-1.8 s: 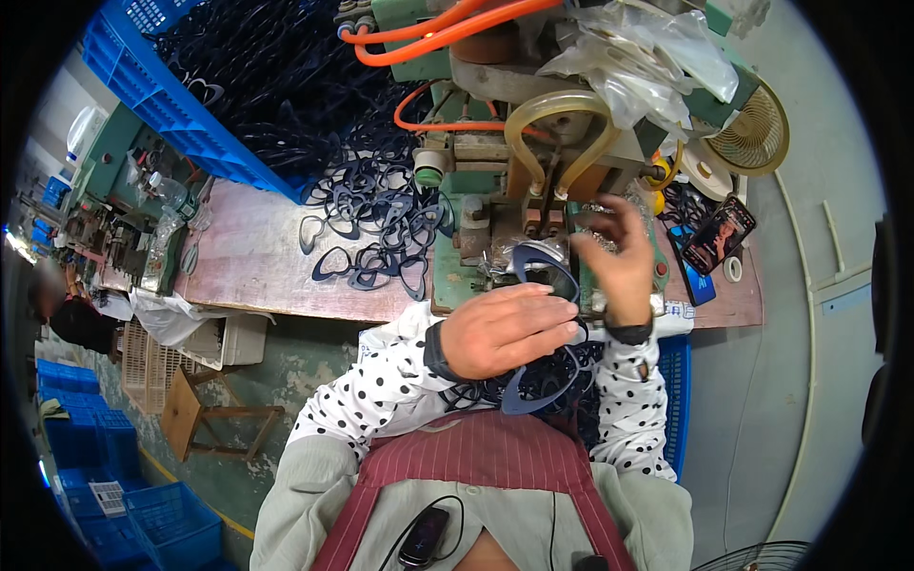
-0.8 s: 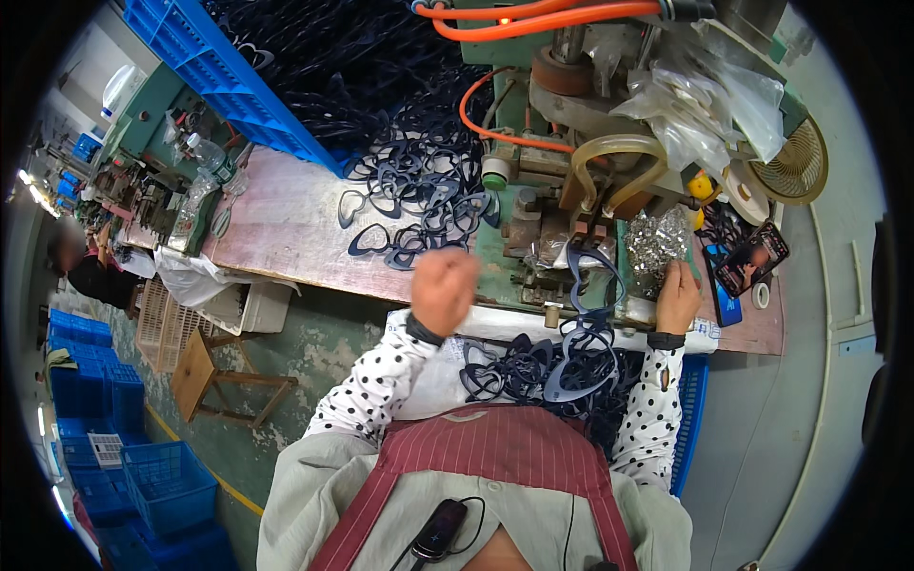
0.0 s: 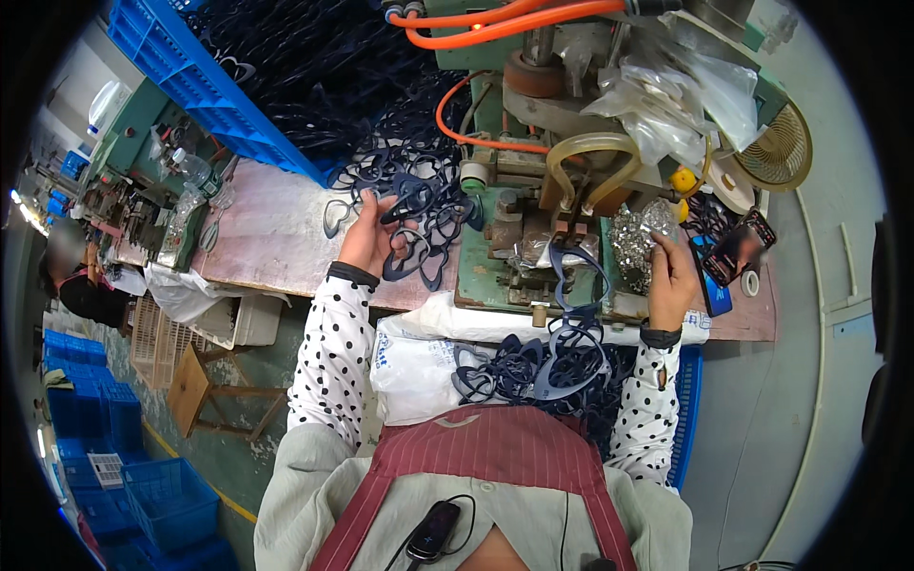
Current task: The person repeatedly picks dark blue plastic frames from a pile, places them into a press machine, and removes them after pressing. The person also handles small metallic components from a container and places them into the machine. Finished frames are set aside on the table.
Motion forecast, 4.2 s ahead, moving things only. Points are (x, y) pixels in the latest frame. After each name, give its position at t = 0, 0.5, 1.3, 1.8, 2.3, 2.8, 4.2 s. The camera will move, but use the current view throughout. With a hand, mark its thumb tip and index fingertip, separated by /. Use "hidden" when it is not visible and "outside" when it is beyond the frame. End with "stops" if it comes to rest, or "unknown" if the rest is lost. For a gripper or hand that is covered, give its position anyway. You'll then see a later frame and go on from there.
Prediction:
dark blue heart-shaped glasses frame: (396, 218) (405, 221) (421, 171) (445, 175) (548, 325) (584, 320) (558, 325)
dark blue heart-shaped glasses frame: (410, 237) (412, 230) (426, 108) (421, 139) (491, 287) hidden (482, 366)
left hand: (363, 188)/(401, 199) (405, 197)/(392, 171) (470, 165)/(441, 134) (475, 180)/(454, 154) (548, 332)/(558, 316) (568, 332)/(590, 319) (521, 402)/(522, 389)
right hand: (659, 249)/(657, 236) (646, 243)/(647, 234) (566, 245)/(597, 219) (566, 238)/(600, 217) (575, 238)/(604, 212) (674, 242)/(687, 234) (656, 258)/(659, 251)

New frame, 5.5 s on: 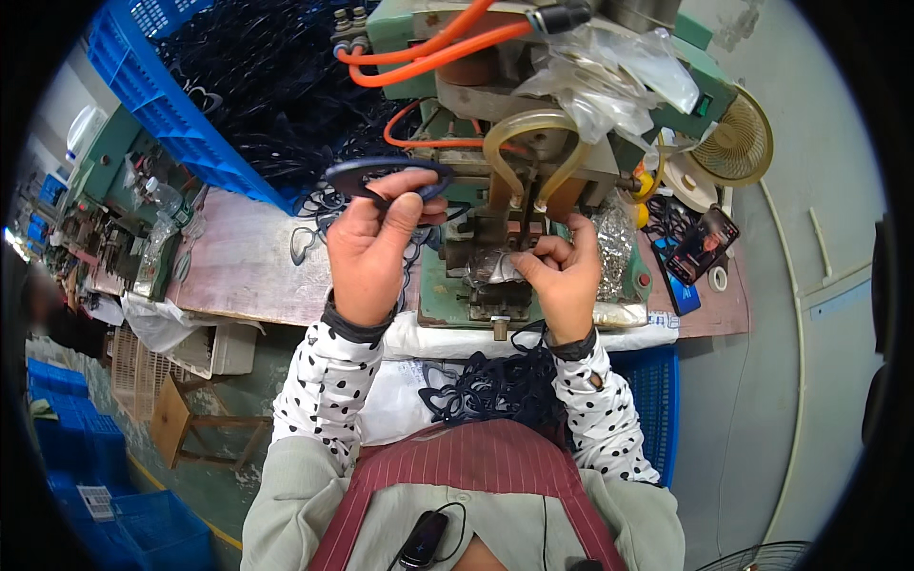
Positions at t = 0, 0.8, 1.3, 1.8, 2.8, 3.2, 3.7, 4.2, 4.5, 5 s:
dark blue heart-shaped glasses frame: (391, 184) (537, 329) (534, 326) (534, 326) hidden hidden hidden hidden hidden hidden
dark blue heart-shaped glasses frame: (397, 275) (397, 275) (393, 259) (390, 242) (525, 355) (536, 328) stops
dark blue heart-shaped glasses frame: hidden hidden hidden hidden hidden (342, 228) (342, 228) (348, 225) (355, 236) (496, 336)
left hand: (411, 196)/(426, 178) (521, 338)/(550, 321) (424, 270)/(423, 257) (389, 249)/(386, 238) (517, 362)/(546, 352) (522, 346)/(554, 333) (451, 294)/(450, 274) (360, 209)/(361, 223) (371, 236)/(374, 223) (517, 348)/(548, 327)
right hand: (515, 255)/(550, 220) (611, 275)/(620, 264) (615, 262)/(615, 259) (612, 260)/(615, 251) (524, 251)/(554, 215) (606, 275)/(619, 265) (613, 263)/(617, 262) (618, 260)/(618, 256) (593, 256)/(591, 243) (525, 255)/(548, 224)

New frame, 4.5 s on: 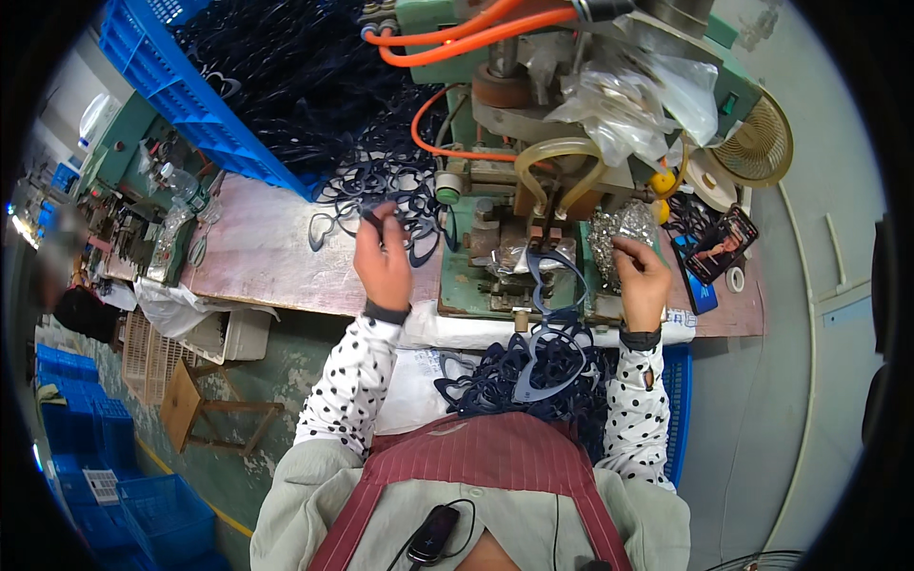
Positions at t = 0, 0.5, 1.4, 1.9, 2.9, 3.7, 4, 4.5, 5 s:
dark blue heart-shaped glasses frame: (380, 223) (527, 329) (557, 324) (561, 336) (561, 336) hidden hidden hidden hidden
dark blue heart-shaped glasses frame: (389, 256) (389, 256) (389, 256) (389, 246) (529, 329) (555, 323) stops
dark blue heart-shaped glasses frame: hidden hidden hidden hidden hidden hidden hidden (359, 209) (390, 242)
dark blue heart-shaped glasses frame: hidden hidden hidden hidden hidden (337, 228) (337, 228) (329, 226) (360, 256)
left hand: (395, 223)/(399, 210) (541, 342)/(575, 323) (544, 342)/(582, 329) (405, 251)/(406, 242) (558, 345)/(574, 318) (544, 342)/(581, 333) (544, 345)/(579, 335) (360, 211)/(377, 190) (391, 262)/(408, 243)
right hand: (617, 254)/(616, 240) (552, 249)/(576, 219) (621, 271)/(629, 262) (635, 258)/(636, 256) (559, 258)/(576, 229) (636, 268)/(646, 257) (615, 268)/(628, 257) (619, 263)/(628, 256) (631, 262)/(633, 255)

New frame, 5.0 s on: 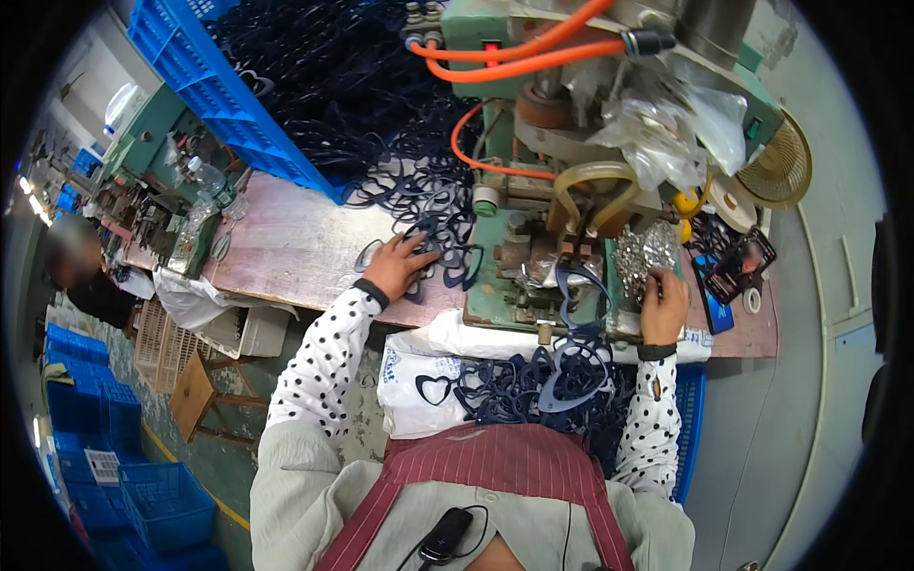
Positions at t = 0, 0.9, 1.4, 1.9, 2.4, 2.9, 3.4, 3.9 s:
dark blue heart-shaped glasses frame: (416, 250) (495, 182) (499, 180) (556, 342) (580, 338) stops
left hand: (416, 270)/(434, 251) (495, 200)/(497, 191) (500, 196)/(500, 190) (547, 330)/(571, 319) (571, 357)/(596, 338) (474, 297)/(482, 282) (382, 247)/(373, 249) (395, 222)/(388, 211)
right hand: (652, 279)/(654, 273) (603, 268)/(608, 260) (578, 267)/(592, 257) (573, 261)/(606, 231) (654, 293)/(666, 281) (661, 277)/(662, 276) (659, 277)/(663, 272) (615, 272)/(613, 259)

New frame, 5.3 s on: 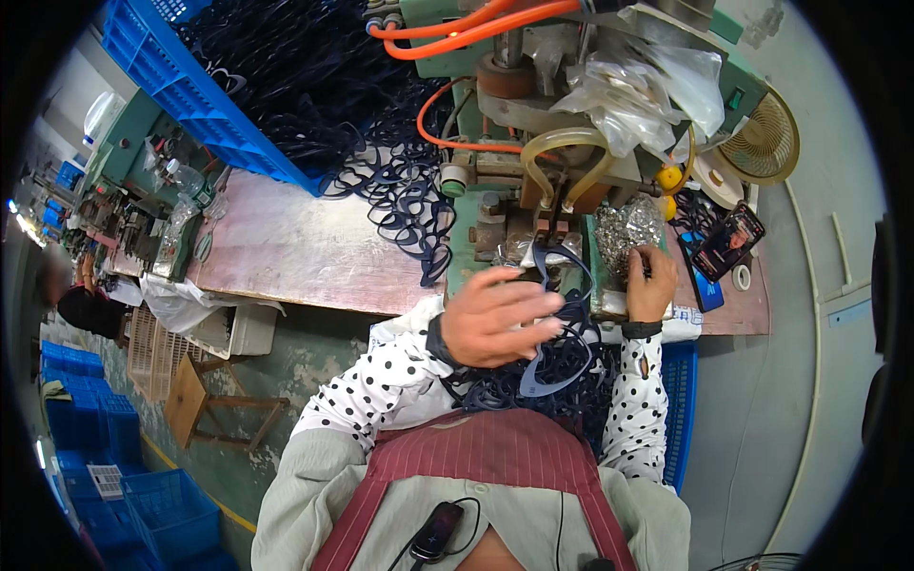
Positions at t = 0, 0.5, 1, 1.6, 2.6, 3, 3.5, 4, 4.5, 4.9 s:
dark blue heart-shaped glasses frame: (437, 253) (433, 252) (412, 232) (477, 284) (558, 319) (558, 319) (558, 319) (558, 319) hidden hidden
dark blue heart-shaped glasses frame: hidden hidden hidden hidden (413, 238) (417, 240) (468, 278) (527, 327) (561, 318) (558, 319)
left hand: (532, 326)/(548, 308) (424, 264)/(440, 249) (406, 210)/(409, 208) (484, 282)/(500, 259) (512, 309)/(520, 289) (427, 225)/(412, 219) (473, 275)/(494, 251) (547, 338)/(576, 324) (547, 335)/(584, 332) (546, 335)/(585, 331)
right hand: (632, 253)/(636, 252) (640, 252)/(641, 249) (625, 239)/(624, 237) (550, 240)/(583, 205) (637, 253)/(640, 250) (643, 253)/(644, 249) (609, 241)/(609, 226) (558, 245)/(586, 213) (638, 241)/(655, 225) (627, 265)/(635, 263)

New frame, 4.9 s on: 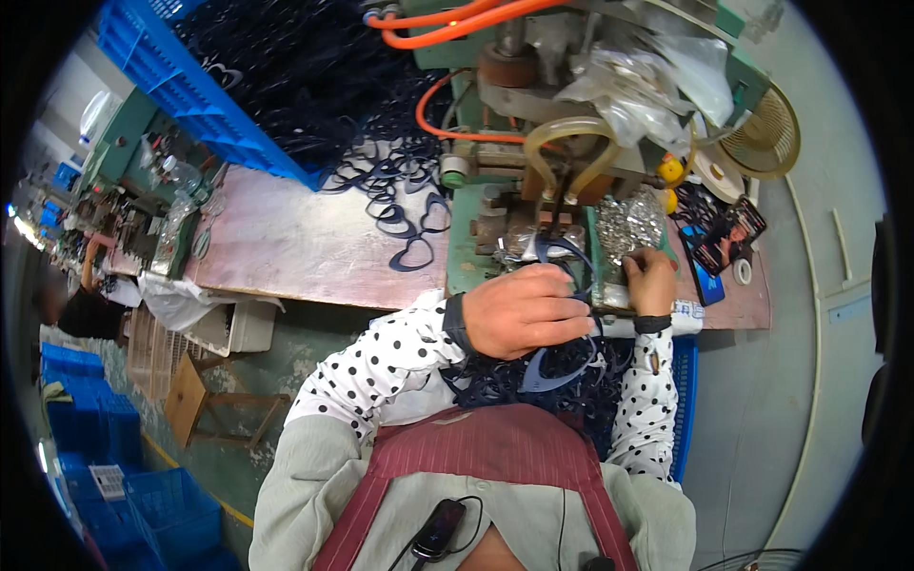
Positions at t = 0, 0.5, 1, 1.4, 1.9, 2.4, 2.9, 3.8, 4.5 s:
dark blue heart-shaped glasses frame: hidden (391, 199) (389, 203) (536, 310) (559, 343) (564, 315) (565, 312) (565, 312) hidden
dark blue heart-shaped glasses frame: hidden hidden hidden (386, 220) (386, 220) (386, 220) (386, 220) (480, 273) (568, 325)
left hand: (551, 330)/(591, 326) (398, 212)/(409, 198) (404, 216)/(403, 210) (545, 311)/(567, 297) (555, 350)/(581, 339) (547, 328)/(584, 318) (434, 219)/(425, 211) (487, 273)/(510, 252) (557, 339)/(591, 332)
right hand: (631, 260)/(639, 259) (645, 249)/(649, 245) (640, 246)/(642, 240) (582, 247)/(588, 223) (561, 231)/(588, 202) (625, 258)/(635, 248) (639, 249)/(642, 248) (612, 235)/(612, 224) (561, 234)/(586, 201)

